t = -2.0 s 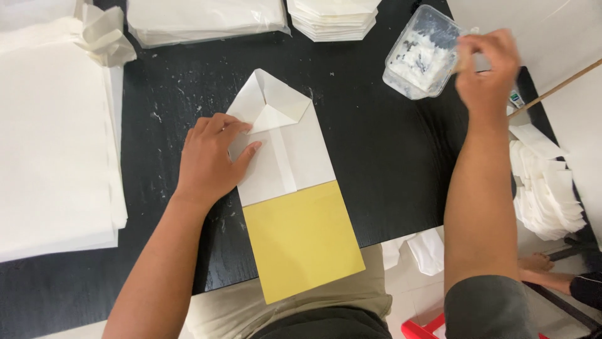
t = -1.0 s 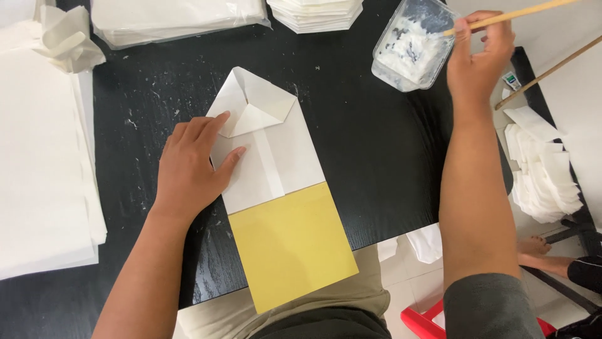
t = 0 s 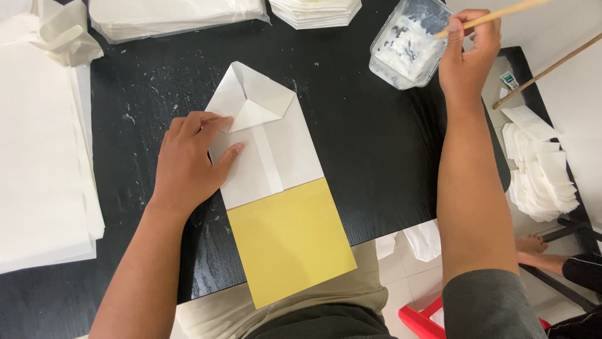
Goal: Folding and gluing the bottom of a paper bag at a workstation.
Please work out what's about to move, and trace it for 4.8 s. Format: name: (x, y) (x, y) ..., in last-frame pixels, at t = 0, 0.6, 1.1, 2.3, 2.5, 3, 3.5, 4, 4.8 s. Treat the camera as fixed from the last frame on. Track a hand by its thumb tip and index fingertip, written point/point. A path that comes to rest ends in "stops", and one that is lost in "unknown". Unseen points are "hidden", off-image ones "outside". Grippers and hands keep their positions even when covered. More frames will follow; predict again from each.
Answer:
wooden-handled glue brush: (487, 18) (506, 17) (500, 17) (458, 24) (486, 16) (483, 22) (449, 24) (463, 22) (459, 25)
right hand: (456, 18)/(452, 20) (444, 20)/(440, 22) (446, 22)/(434, 24) (445, 20)/(442, 28) (465, 16)/(455, 13) (444, 25)/(432, 25) (423, 27)/(421, 33) (455, 20)/(446, 13) (452, 24)/(436, 27)

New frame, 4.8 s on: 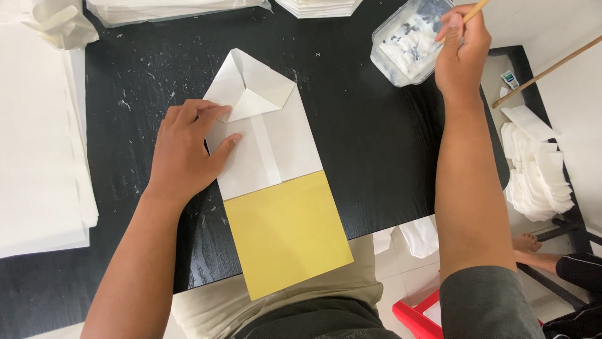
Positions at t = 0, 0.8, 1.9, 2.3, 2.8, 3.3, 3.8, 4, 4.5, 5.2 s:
wooden-handled glue brush: (466, 17) (451, 25) (468, 27) (466, 27) (462, 26) (461, 26) (466, 24) (460, 28) (486, 21) (489, 14)
left hand: (234, 137)/(227, 111) (234, 136)/(228, 110) (235, 138)/(228, 111) (235, 137)/(228, 111) (235, 138)/(228, 110) (235, 138)/(228, 111) (235, 140)/(228, 111) (235, 139)/(228, 111) (224, 126)/(220, 106) (233, 125)/(219, 93)
right hand: (458, 16)/(442, 19) (438, 24)/(423, 26) (481, 6)/(471, 8) (473, 11)/(464, 8) (466, 13)/(455, 11) (464, 16)/(450, 12) (471, 12)/(458, 13) (465, 15)/(451, 16) (512, 10)/outside (513, 4)/outside

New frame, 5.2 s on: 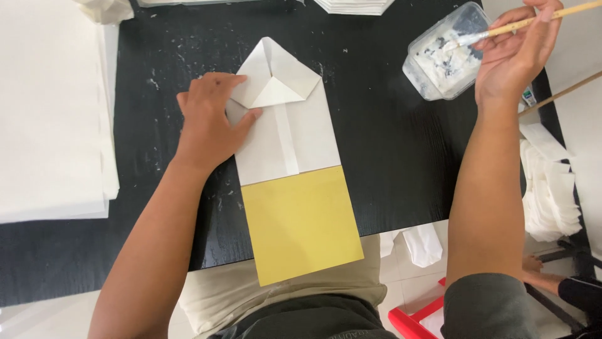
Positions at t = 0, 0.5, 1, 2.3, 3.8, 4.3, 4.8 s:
white paper bag with yellow card insert: (292, 171) (306, 208) stops
wooden-handled glue brush: (523, 24) (488, 33) (387, 35) (358, 47) (386, 50) (388, 66) (385, 68)
left hand: (256, 113)/(246, 80) (299, 148)/(298, 110) (334, 140)/(321, 106) (332, 141)/(318, 104) stops
right hand: (550, 14)/outside (466, 27)/(477, 29) (333, 49)/(343, 43) (290, 77)/(299, 64) (298, 72)/(304, 63) (297, 77)/(299, 68) (300, 77)/(299, 68)

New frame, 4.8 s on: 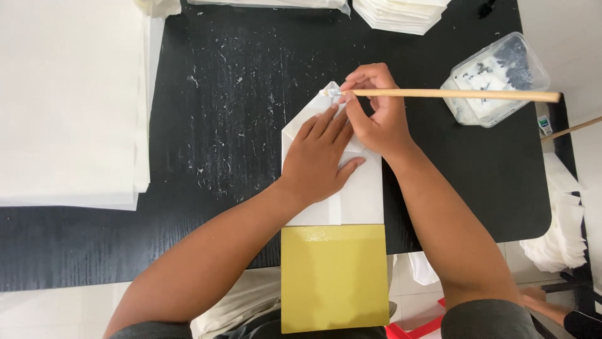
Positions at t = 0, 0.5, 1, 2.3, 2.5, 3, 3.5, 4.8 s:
wooden-handled glue brush: (437, 93) (434, 71) (451, 78) (446, 90) (462, 83) (467, 76) (463, 77) (452, 80)
left hand: (363, 158)/(355, 117) (364, 161)/(355, 120) (364, 160)/(355, 121) (362, 160)/(355, 118) (361, 160)/(356, 117) (356, 162)/(356, 121) (351, 158)/(355, 131) (348, 156)/(351, 130)
right hand: (346, 92)/(348, 83) (345, 91)/(348, 80) (357, 81)/(361, 75) (359, 84)/(362, 70) (366, 88)/(368, 71) (371, 90)/(375, 67) (370, 89)/(375, 64) (362, 85)/(370, 64)

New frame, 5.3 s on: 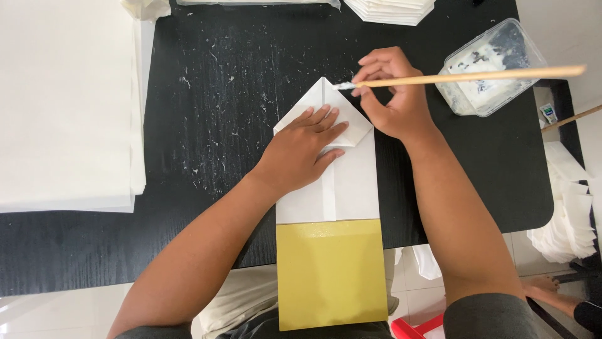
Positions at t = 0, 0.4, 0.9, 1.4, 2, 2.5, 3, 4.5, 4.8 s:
wooden-handled glue brush: (453, 77) (453, 63) (497, 81) (529, 38) (554, 31) (496, 88) (489, 78) (488, 73) (488, 73)
clear plastic glue tub: (491, 69) (491, 69) (491, 69) (503, 67) (493, 64) (490, 57) stops
left hand: (341, 151)/(345, 125) (342, 153)/(348, 126) (335, 147)/(339, 116) (333, 146)/(337, 115) (333, 146)/(338, 114) (333, 145)/(338, 114) (334, 145)/(338, 114) (309, 132)/(282, 90) (312, 133)/(276, 86)
right hand: (360, 85)/(363, 67) (366, 96)/(363, 78) (439, 30)/(437, 25) (492, 24)/(492, 24) (540, 18)/(522, 25) (533, 75)/(505, 32) (502, 52)/(495, 39) (350, 97)/(347, 87) (343, 100)/(348, 91)

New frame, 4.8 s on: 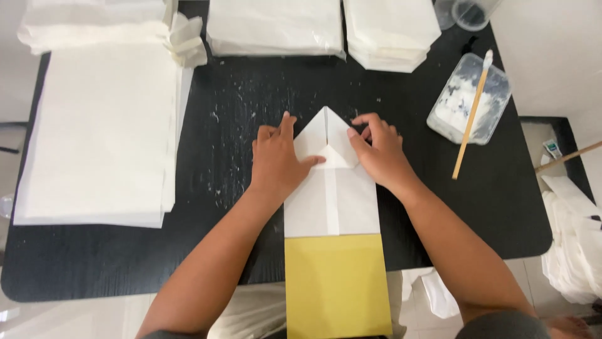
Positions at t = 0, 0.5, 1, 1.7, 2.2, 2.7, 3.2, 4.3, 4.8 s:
white paper bag with yellow card insert: (332, 226) (336, 217) (340, 225) (342, 232) (344, 229) (345, 222) (346, 226) (345, 232) (341, 235)
left hand: (322, 160)/(292, 120) (323, 153)/(292, 105) (325, 150)/(314, 124) (319, 145)/(322, 118) (323, 150)/(333, 127) (325, 149)/(332, 131) (326, 150)/(338, 144) (332, 154)/(322, 110) (305, 119)/(319, 131)
right hand: (350, 132)/(354, 125) (337, 142)/(357, 90) (329, 161)/(343, 99) (325, 168)/(333, 109) (333, 157)/(343, 100) (344, 145)/(358, 91) (343, 143)/(354, 97) (351, 135)/(350, 109) (339, 147)/(344, 109)

